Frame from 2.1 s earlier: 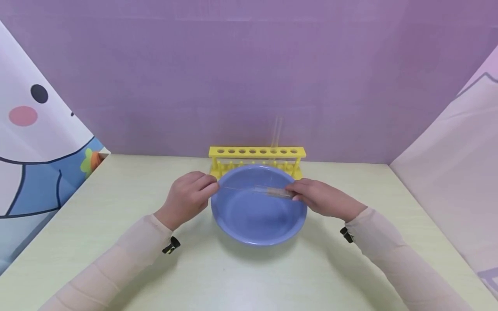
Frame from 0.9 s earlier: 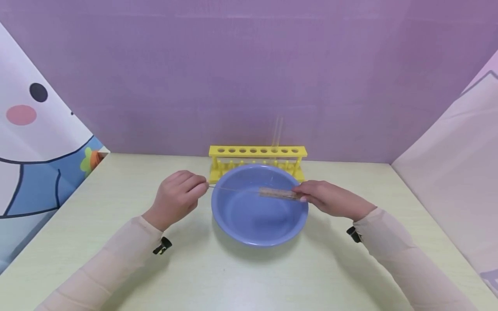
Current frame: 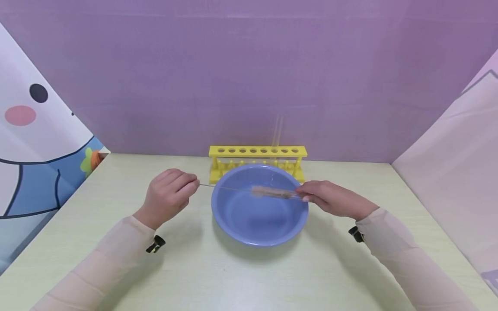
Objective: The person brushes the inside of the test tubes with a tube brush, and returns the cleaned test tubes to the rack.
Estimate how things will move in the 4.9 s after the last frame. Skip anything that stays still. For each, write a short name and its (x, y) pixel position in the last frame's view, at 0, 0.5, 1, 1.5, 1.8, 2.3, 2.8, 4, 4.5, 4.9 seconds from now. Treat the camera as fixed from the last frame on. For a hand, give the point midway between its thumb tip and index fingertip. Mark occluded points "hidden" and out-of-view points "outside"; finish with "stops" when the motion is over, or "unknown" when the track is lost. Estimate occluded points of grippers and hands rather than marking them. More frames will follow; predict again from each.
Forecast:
wire tube brush with tan bristles: (243, 189) (239, 187) (235, 185) (232, 184) (230, 184) (220, 181) (215, 175) (222, 178) (225, 180) (229, 180)
clear glass test tube: (300, 195) (300, 193) (301, 191) (303, 192) (303, 192) (309, 190) (309, 189) (304, 187) stops
left hand: (193, 181) (188, 178) (186, 177) (181, 176) (178, 176) (167, 173) (160, 172) (168, 172) (171, 174) (177, 176)
right hand: (298, 198) (299, 196) (300, 195) (302, 195) (303, 195) (309, 194) (309, 192) (302, 193) stops

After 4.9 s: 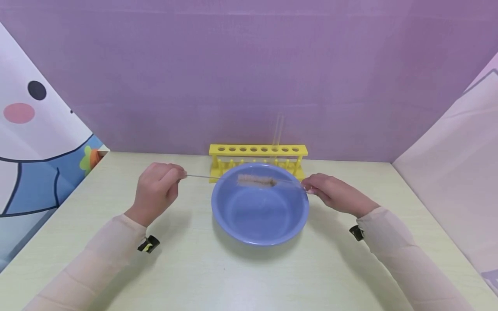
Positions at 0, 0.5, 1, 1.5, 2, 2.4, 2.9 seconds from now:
wire tube brush with tan bristles: (230, 179) (237, 181) (243, 182) (246, 182) (250, 180) (252, 180) (255, 179)
left hand: (177, 174) (186, 179) (196, 186) (199, 187) (205, 183) (208, 182) (210, 181)

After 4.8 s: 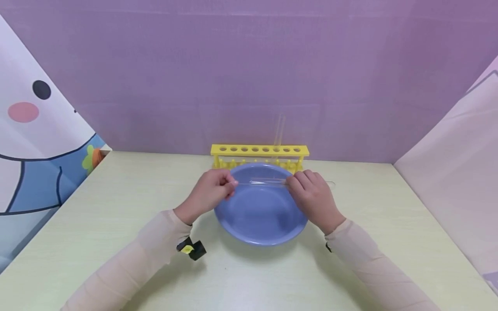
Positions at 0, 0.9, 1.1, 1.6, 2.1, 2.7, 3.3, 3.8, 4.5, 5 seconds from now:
wire tube brush with tan bristles: (277, 183) (282, 185) (283, 185) (283, 185) (283, 186) (282, 185) (279, 185) (275, 185) (271, 187) (267, 188)
left hand: (234, 187) (239, 190) (240, 189) (240, 190) (239, 191) (238, 192) (236, 189) (227, 185) (223, 185) (220, 182)
right hand: (287, 183) (286, 184) (286, 184) (284, 185) (281, 187) (283, 185) (284, 184) (284, 184) (286, 190) (290, 193)

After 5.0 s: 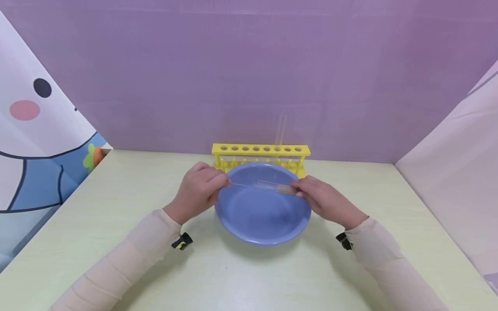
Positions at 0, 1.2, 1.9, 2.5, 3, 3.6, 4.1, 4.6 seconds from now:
wire tube brush with tan bristles: (268, 187) (261, 187) (257, 187) (253, 186) (249, 185) (245, 184) (242, 183) (239, 182)
clear glass test tube: (295, 190) (303, 194) (305, 195) (307, 196) (307, 195) (310, 196) (312, 196) (314, 196)
left hand: (221, 182) (212, 179) (208, 179) (202, 177) (198, 177) (194, 177) (191, 177) (188, 175)
right hand: (291, 193) (301, 197) (304, 197) (307, 200) (309, 200) (311, 199) (312, 200) (316, 200)

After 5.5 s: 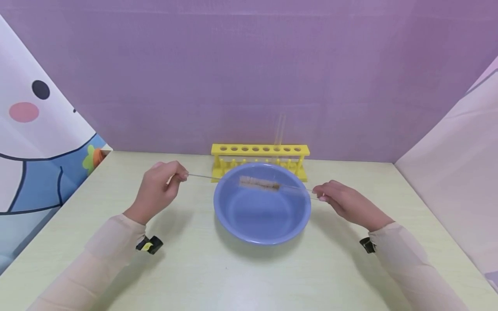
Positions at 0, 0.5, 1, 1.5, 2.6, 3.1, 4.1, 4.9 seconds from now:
wire tube brush with tan bristles: (231, 180) (232, 180) (234, 181) (240, 185) (249, 186) (251, 185) (254, 182) (260, 181)
clear glass test tube: (314, 194) (312, 193) (311, 193) (308, 195) (301, 190) (300, 189) (300, 186) (296, 185)
left hand: (179, 175) (181, 176) (184, 177) (190, 179) (203, 186) (204, 185) (210, 181) (216, 181)
right hand: (317, 198) (315, 197) (314, 197) (309, 198) (303, 195) (301, 193) (296, 189) (292, 186)

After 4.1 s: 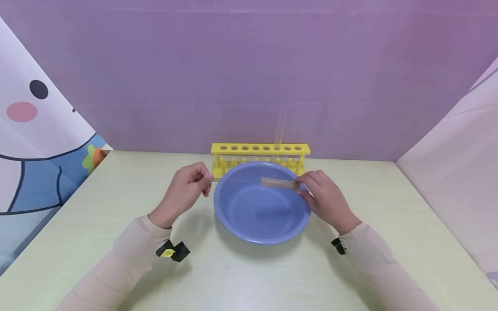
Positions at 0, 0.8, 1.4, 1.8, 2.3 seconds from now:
wire tube brush with tan bristles: (254, 181) (260, 181) (266, 181) (271, 180) (276, 180)
clear glass test tube: (300, 186) (297, 184) (292, 183) (289, 182) (285, 181)
left hand: (210, 181) (215, 181) (222, 181) (226, 180) (231, 180)
right hand: (296, 188) (293, 186) (288, 185) (284, 183) (281, 181)

